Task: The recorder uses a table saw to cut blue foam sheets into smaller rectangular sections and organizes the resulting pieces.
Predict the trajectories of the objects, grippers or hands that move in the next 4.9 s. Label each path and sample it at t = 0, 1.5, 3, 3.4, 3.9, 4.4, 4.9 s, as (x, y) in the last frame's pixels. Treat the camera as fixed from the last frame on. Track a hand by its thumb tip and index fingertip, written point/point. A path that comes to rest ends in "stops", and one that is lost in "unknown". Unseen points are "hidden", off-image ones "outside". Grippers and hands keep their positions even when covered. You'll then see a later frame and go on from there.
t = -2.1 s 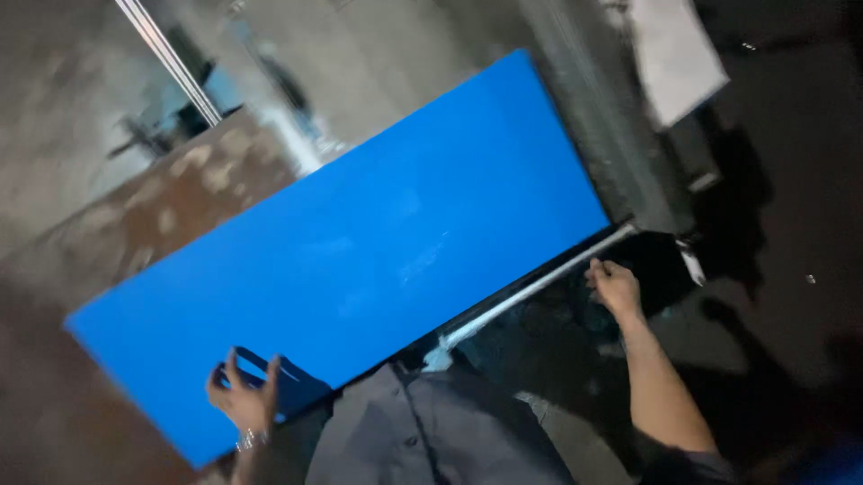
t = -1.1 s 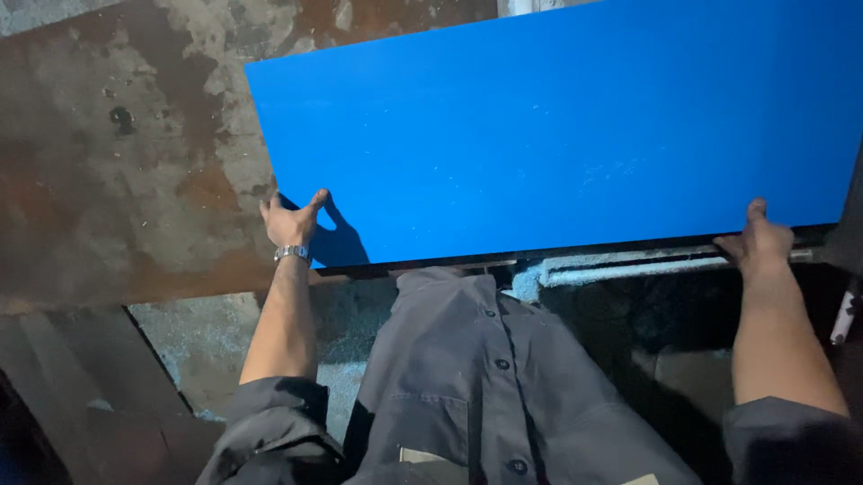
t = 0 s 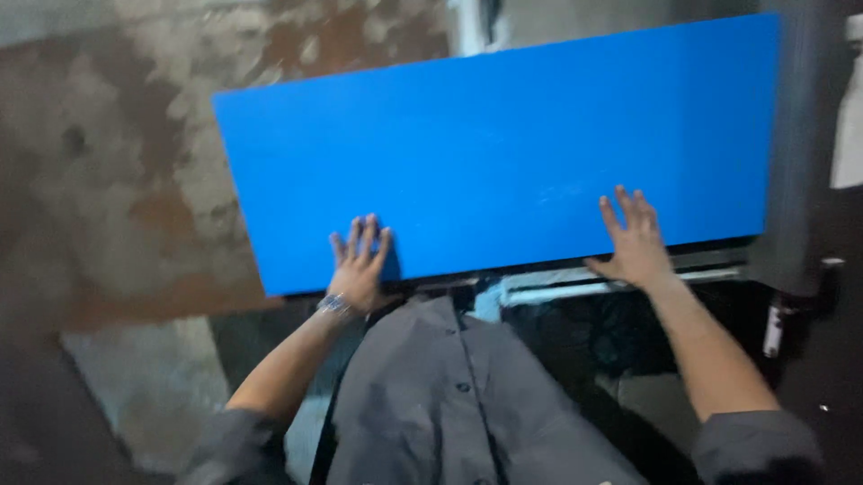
long blue foam sheet: (506, 158) (479, 144) (501, 137) (502, 136) (502, 129) (499, 128) (493, 129)
rusty metal sliding saw table: (142, 162) (142, 162) (142, 162) (151, 145) (152, 141) (152, 136) (172, 140)
left hand: (393, 294)/(381, 224) (383, 266)/(362, 204) (375, 263)/(346, 198) (372, 258)/(345, 197) (378, 260)/(356, 205) (387, 271)/(372, 215) (386, 271)/(370, 215)
right hand: (595, 259)/(607, 195) (588, 232)/(607, 171) (604, 229)/(621, 172) (605, 227)/(622, 171) (605, 226)/(624, 168) stops

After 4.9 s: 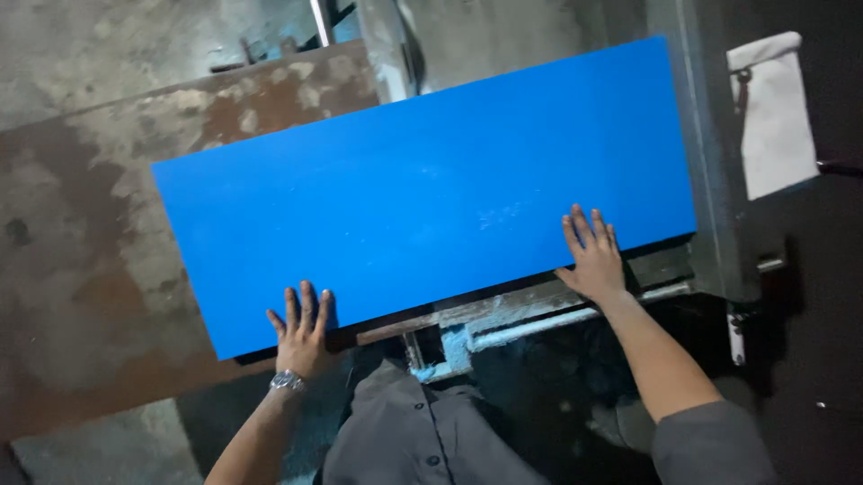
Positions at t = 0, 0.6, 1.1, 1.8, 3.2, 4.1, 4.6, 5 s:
long blue foam sheet: (438, 198) (442, 188) (443, 184) (441, 179) (425, 165) (432, 151) (435, 142) (430, 137)
rusty metal sliding saw table: (101, 263) (94, 257) (90, 250) (86, 248) (127, 242) (104, 235) (91, 235) (86, 238)
left hand: (349, 345)/(326, 292) (350, 344)/(325, 283) (349, 346)/(324, 286) (335, 337)/(322, 280) (335, 317)/(316, 271) (339, 320)/(316, 264) (340, 316)/(316, 256) (340, 314)/(313, 252)
right hand: (557, 270)/(564, 216) (557, 263)/(565, 210) (559, 261)/(567, 207) (557, 257)/(566, 203) (555, 234)/(562, 176) (560, 226)/(564, 167) (564, 220)/(568, 160) (560, 210)/(565, 151)

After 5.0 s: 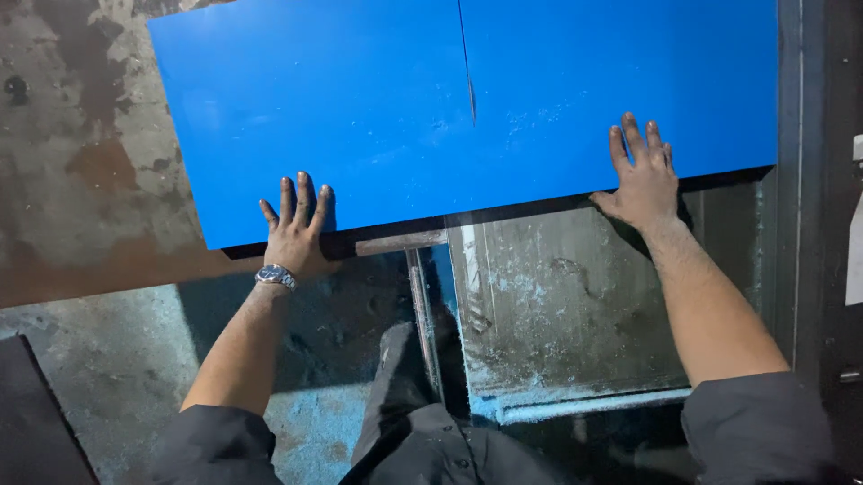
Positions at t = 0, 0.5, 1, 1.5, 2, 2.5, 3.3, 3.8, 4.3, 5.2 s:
cut blue foam rectangle: hidden hidden hidden hidden (359, 102) (291, 74) (165, 102) (199, 145) (205, 156) (78, 218)
cut blue foam rectangle: hidden hidden hidden hidden (637, 37) outside stops
rusty metal sliding saw table: (105, 131) (116, 128) (125, 130) (128, 129) (162, 138) (124, 134) (130, 46) stops
left hand: (342, 260)/(326, 189) (345, 257)/(328, 183) (345, 256)/(329, 182) (341, 245)/(326, 173) (331, 218)/(314, 164) (313, 208)/(287, 158) (291, 189)/(252, 141) (252, 182)/(251, 155) (129, 103)/(77, 55) (23, 124)/(50, 127)
right hand: (594, 196)/(613, 130) (594, 193)/(613, 127) (596, 192)/(614, 126) (601, 179)/(616, 113) (626, 128)/(633, 62) (649, 184)/(673, 162) (502, 353)/(498, 356) (314, 325)/(314, 323) (287, 274)/(308, 281) (207, 317)/(206, 335)

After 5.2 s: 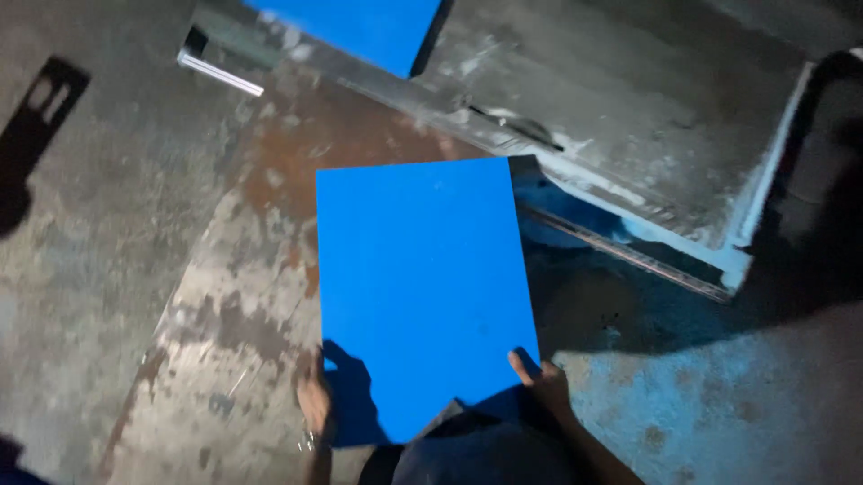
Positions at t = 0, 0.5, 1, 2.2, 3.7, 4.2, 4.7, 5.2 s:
cut blue foam rectangle: (425, 296) (681, 221) (676, 125) (613, 21) (725, 12) stops
cut blue foam rectangle: (364, 19) (364, 19) (364, 19) (364, 19) (364, 19) outside outside (336, 277)
left hand: (316, 354)/(323, 347) (564, 238)/(535, 237) (589, 141)/(577, 157) (577, 110)/(568, 117) (346, 49)/(346, 55) outside (339, 89)/(326, 100) (314, 339)/(300, 357)
right hand: (512, 356)/(524, 375) (718, 354)/(716, 340) (772, 193)/(753, 232) (684, 87)/(681, 121) (464, 168)/(458, 144) (450, 161)/(438, 114) (425, 147)/(420, 139) (470, 218)/(467, 207)

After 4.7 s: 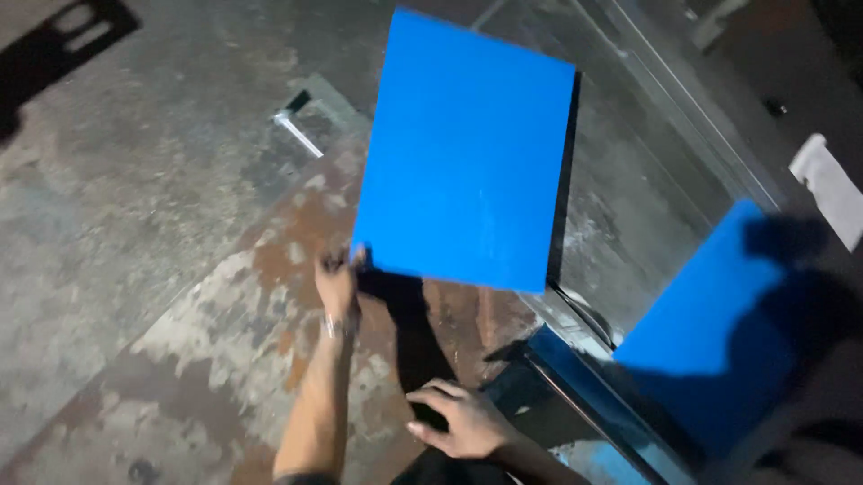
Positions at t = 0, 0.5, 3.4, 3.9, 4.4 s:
cut blue foam rectangle: (731, 330) (731, 330) (731, 330) (648, 243) (635, 228)
cut blue foam rectangle: (465, 159) outside hidden hidden hidden
left hand: (358, 252)/(339, 253) outside outside (627, 371)/(596, 367) (672, 356)/(621, 347)
right hand: (413, 424)/(412, 391) outside/(429, 475) unknown

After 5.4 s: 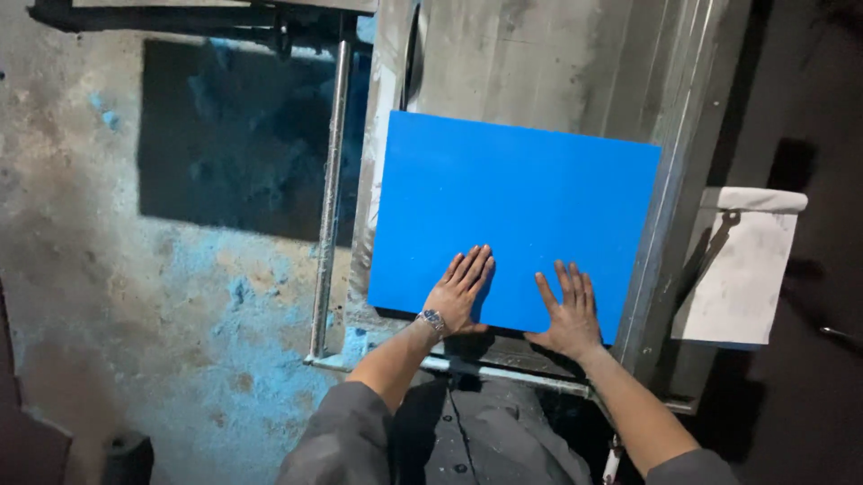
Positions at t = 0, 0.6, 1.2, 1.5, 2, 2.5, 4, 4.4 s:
cut blue foam rectangle: (510, 224) (513, 228) (521, 220) (522, 221) (518, 215) (515, 215) (515, 191) (506, 154)
left hand: (485, 329)/(490, 257) (507, 331)/(497, 260) (508, 327)/(505, 253) (509, 327)/(505, 251) (509, 326)/(504, 249) (512, 322)/(505, 247) (503, 300)/(507, 219) (498, 269)/(499, 185)
right hand: (527, 332)/(536, 273) (532, 334)/(555, 271) (535, 332)/(559, 267) (538, 331)/(559, 267) (537, 326)/(559, 262) (537, 321)/(560, 256) (534, 302)/(556, 235) (527, 270)/(550, 199)

